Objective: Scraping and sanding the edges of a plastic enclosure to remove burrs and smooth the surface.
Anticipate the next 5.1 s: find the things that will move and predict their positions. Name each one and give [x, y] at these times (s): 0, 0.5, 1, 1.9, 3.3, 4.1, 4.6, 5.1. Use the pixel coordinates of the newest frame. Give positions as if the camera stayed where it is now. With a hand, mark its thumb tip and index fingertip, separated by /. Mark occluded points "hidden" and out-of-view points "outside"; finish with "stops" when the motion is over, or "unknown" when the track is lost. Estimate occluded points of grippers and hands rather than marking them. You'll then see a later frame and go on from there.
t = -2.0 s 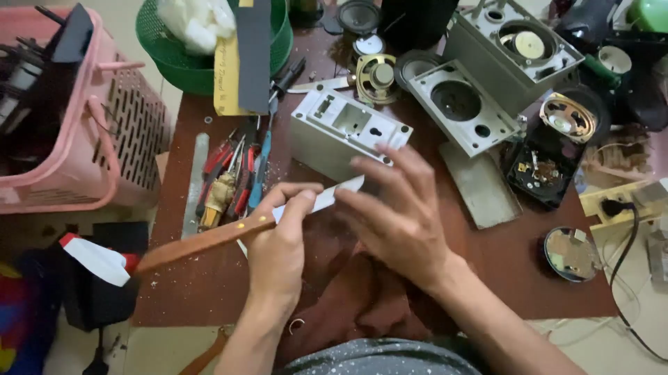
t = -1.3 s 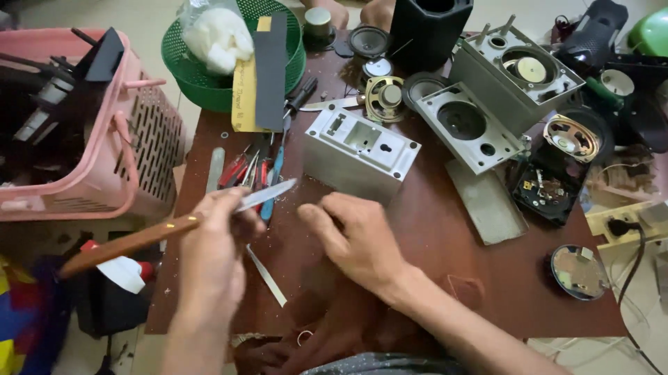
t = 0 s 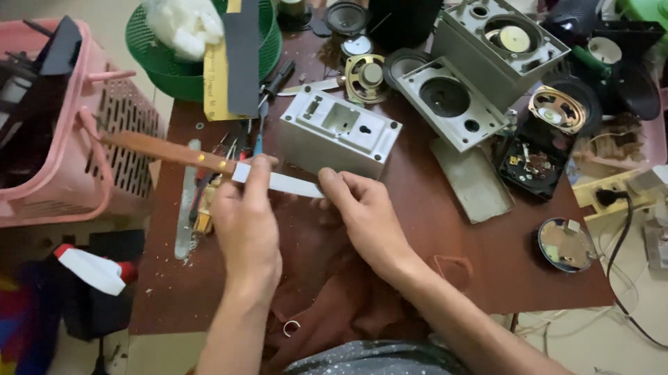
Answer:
wooden-handled knife: [214, 162] [166, 182] [258, 206] [265, 214] [307, 252] [135, 233] [130, 238] [217, 159]
hollow grey plastic enclosure: [339, 135] [339, 135] [345, 144] [346, 141] [337, 145] [343, 144] [348, 147] [353, 146]
left hand: [262, 154]/[270, 169] [238, 145]/[240, 152] [321, 184]/[321, 179] [304, 159]/[310, 155] [321, 183]/[329, 187] [191, 174]/[195, 177] [165, 178]/[174, 187] [266, 118]/[274, 118]
right hand: [321, 172]/[319, 204] [345, 166]/[404, 102] [352, 177]/[395, 129] [342, 177]/[395, 129] [385, 123]/[378, 128] [405, 116]/[394, 137] [414, 142]/[417, 131] [416, 153]/[412, 137]

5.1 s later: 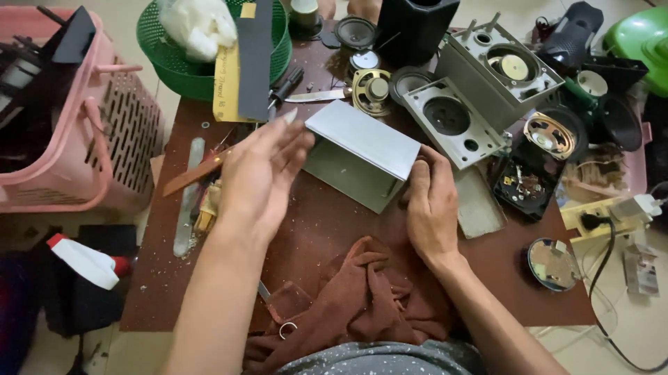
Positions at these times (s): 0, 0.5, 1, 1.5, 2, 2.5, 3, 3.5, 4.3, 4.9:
wooden-handled knife: [228, 157] [251, 157] stops
flat grey sanding file: [189, 196] [189, 196] [193, 191] [322, 150] [363, 148] [392, 173] [339, 133] [390, 168] [329, 118] [336, 124]
left hand: [282, 121]/[288, 122] [179, 218]/[173, 201] [177, 223]/[171, 214] [311, 200]/[313, 142] [363, 166]/[356, 109] [399, 198]/[394, 150] [344, 154]/[339, 112] [398, 200]/[396, 154] [341, 140]/[329, 103] [341, 148]/[332, 106]
right hand: [421, 165]/[417, 150] [406, 174]/[438, 133] [377, 173]/[413, 123] [385, 181]/[405, 125] [387, 185]/[402, 132] [369, 180]/[401, 131] [377, 186]/[398, 133] stops

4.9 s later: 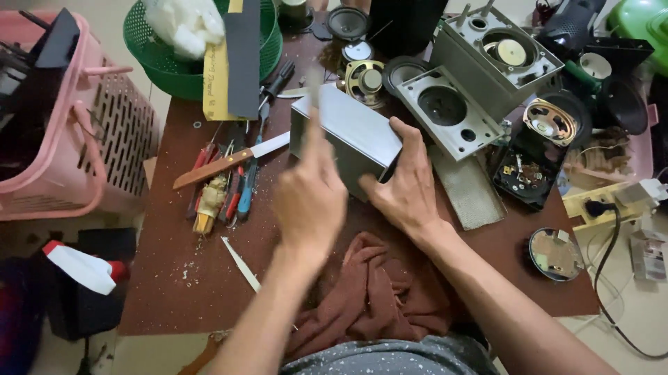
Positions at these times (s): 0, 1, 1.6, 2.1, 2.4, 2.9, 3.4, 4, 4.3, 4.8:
hollow grey plastic enclosure: [345, 139] [348, 138] [345, 137] [355, 129] [358, 135] [364, 135] [364, 134] [359, 137] [362, 133] [364, 127]
flat grey sanding file: [313, 120] [301, 112] [308, 153] [323, 160] [326, 159] [331, 150] [334, 148] [328, 147] [327, 148] [324, 139]
left hand: [329, 143]/[318, 101] [323, 140]/[307, 96] [327, 183]/[309, 140] [345, 190]/[322, 145] [343, 189]/[324, 143] [345, 188]/[326, 137] [348, 187]/[328, 136] [345, 190]/[321, 136] [343, 189]/[319, 136] [342, 172]/[326, 121]
right hand: [371, 182]/[389, 124] [360, 174]/[391, 119] [358, 173]/[390, 121] [386, 144]/[403, 121] [403, 146]/[405, 136] [425, 141]/[414, 143] [430, 143]/[412, 149] [399, 168]/[432, 111] [342, 194]/[452, 100] [355, 183]/[435, 104]

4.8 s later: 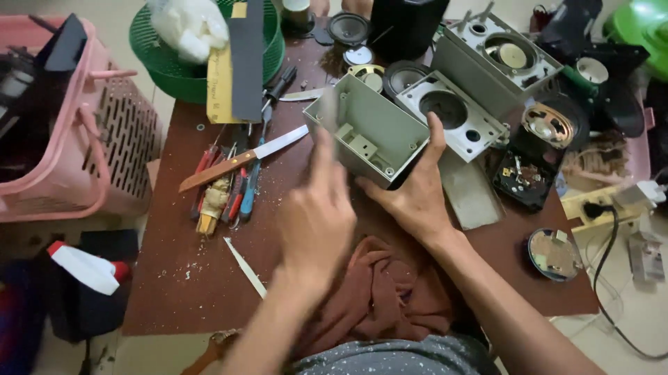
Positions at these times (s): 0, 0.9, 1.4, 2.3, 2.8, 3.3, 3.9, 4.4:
flat grey sanding file: [327, 142] [322, 132] [371, 190] [373, 187] [355, 179] [372, 185] [351, 172] [344, 158]
left hand: [345, 173]/[329, 124] [348, 164]/[323, 118] [384, 187]/[354, 163] [381, 166]/[357, 159] [361, 168]/[344, 168] [381, 171]/[366, 162] [360, 160]/[343, 161] [345, 145]/[334, 147]
right hand: [357, 185]/[435, 108] [357, 185]/[437, 106] [359, 183]/[443, 104] [373, 183]/[432, 108] [355, 182]/[431, 108] [360, 189]/[430, 111] [356, 178]/[429, 106] [357, 170]/[431, 109]

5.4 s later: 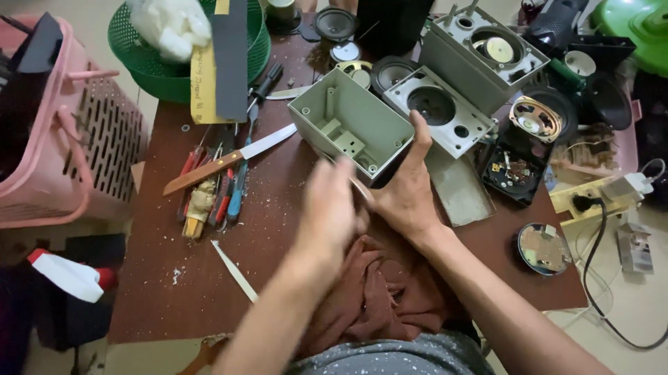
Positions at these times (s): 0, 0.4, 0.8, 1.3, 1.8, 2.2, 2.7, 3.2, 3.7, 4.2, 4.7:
flat grey sanding file: [344, 175] [328, 155] [348, 183] [337, 173] [349, 168] [347, 163] [369, 190] [356, 185] [334, 164] stops
left hand: [348, 160]/[356, 171] [333, 145]/[331, 149] [353, 173]/[336, 162] [343, 167]/[326, 162] [338, 151]/[328, 154] [350, 148]/[320, 140] [381, 184]/[363, 170] [363, 177]/[356, 170] [334, 152]/[325, 147] [341, 164]/[327, 154] [333, 157]/[322, 152]
right hand: [342, 175]/[417, 103] [347, 170]/[415, 105] [350, 181]/[418, 106] [345, 180]/[417, 107] [350, 165]/[418, 103] [356, 173]/[414, 113] [360, 178]/[416, 114] [350, 183]/[416, 109] [344, 166]/[415, 98] [346, 176]/[416, 101] [341, 175]/[415, 99]

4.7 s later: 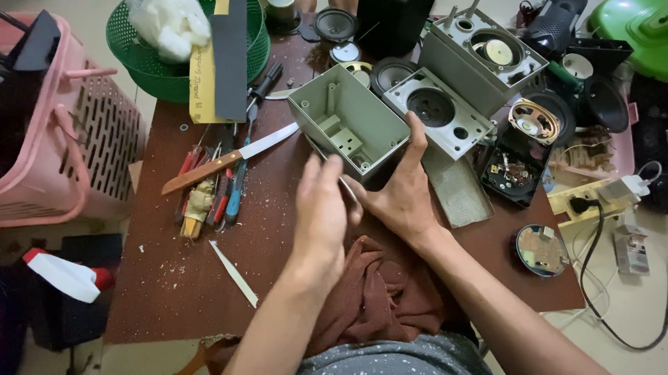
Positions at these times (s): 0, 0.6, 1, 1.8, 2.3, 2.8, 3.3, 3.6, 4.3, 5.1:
flat grey sanding file: [333, 170] [354, 174] [344, 149] [322, 133] [288, 121] [344, 157] [306, 143] [322, 155] [326, 157] [343, 170]
left hand: [333, 158]/[322, 153] [358, 155]/[346, 153] [349, 189]/[343, 137] [334, 164]/[326, 117] [297, 147]/[285, 119] [346, 196]/[339, 154] [307, 171]/[301, 142] [320, 187]/[315, 156] [323, 189]/[321, 156] [341, 195]/[338, 162]
right hand: [341, 175]/[415, 101] [345, 181]/[413, 108] [351, 186]/[408, 115] [350, 186]/[410, 112] [350, 185]/[410, 112] [349, 186]/[410, 112] [348, 185]/[415, 107] [350, 186]/[414, 109] stops

